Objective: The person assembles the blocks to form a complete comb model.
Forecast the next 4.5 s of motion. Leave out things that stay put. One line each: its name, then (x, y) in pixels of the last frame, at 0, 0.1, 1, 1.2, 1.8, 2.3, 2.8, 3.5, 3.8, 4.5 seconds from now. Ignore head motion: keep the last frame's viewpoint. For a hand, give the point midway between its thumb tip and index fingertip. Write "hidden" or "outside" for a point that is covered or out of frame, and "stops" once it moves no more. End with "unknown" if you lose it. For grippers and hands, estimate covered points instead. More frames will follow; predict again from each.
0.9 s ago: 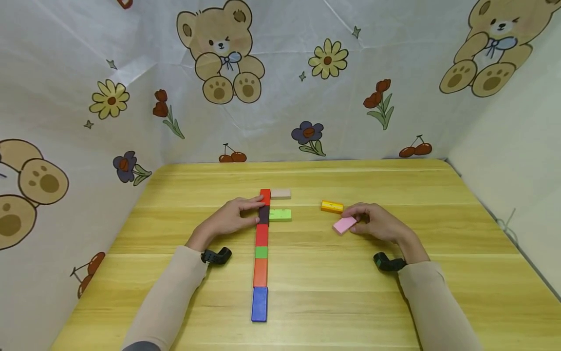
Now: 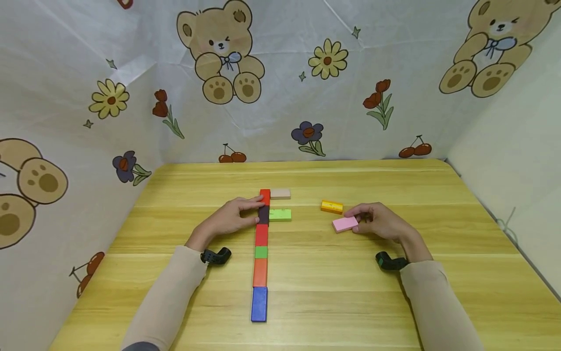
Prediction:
pink rectangular block: (345, 224) (344, 225) (341, 202) (336, 199) (318, 200) (305, 204) (289, 224) (281, 233) stops
right hand: (353, 223) (354, 223) (348, 204) (345, 202) (326, 202) (312, 209) (296, 227) (288, 236) stops

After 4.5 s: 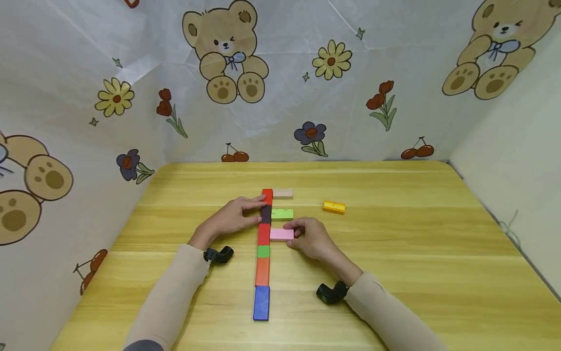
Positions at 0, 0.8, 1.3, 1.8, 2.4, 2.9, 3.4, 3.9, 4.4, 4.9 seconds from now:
right hand: (289, 238) (295, 229) (310, 206) (341, 191) (344, 191) (343, 199) (342, 205) stops

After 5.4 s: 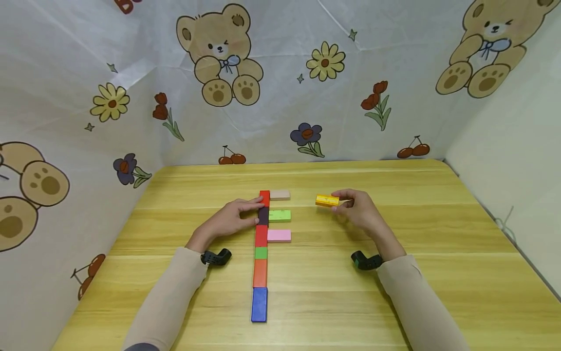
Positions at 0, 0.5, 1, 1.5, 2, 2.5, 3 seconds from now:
yellow rectangular block: (327, 201) (317, 199) (303, 212) (288, 230) (282, 247) (281, 256) (279, 258)
right hand: (336, 203) (328, 202) (313, 215) (297, 233) (291, 250) (290, 258) (289, 262)

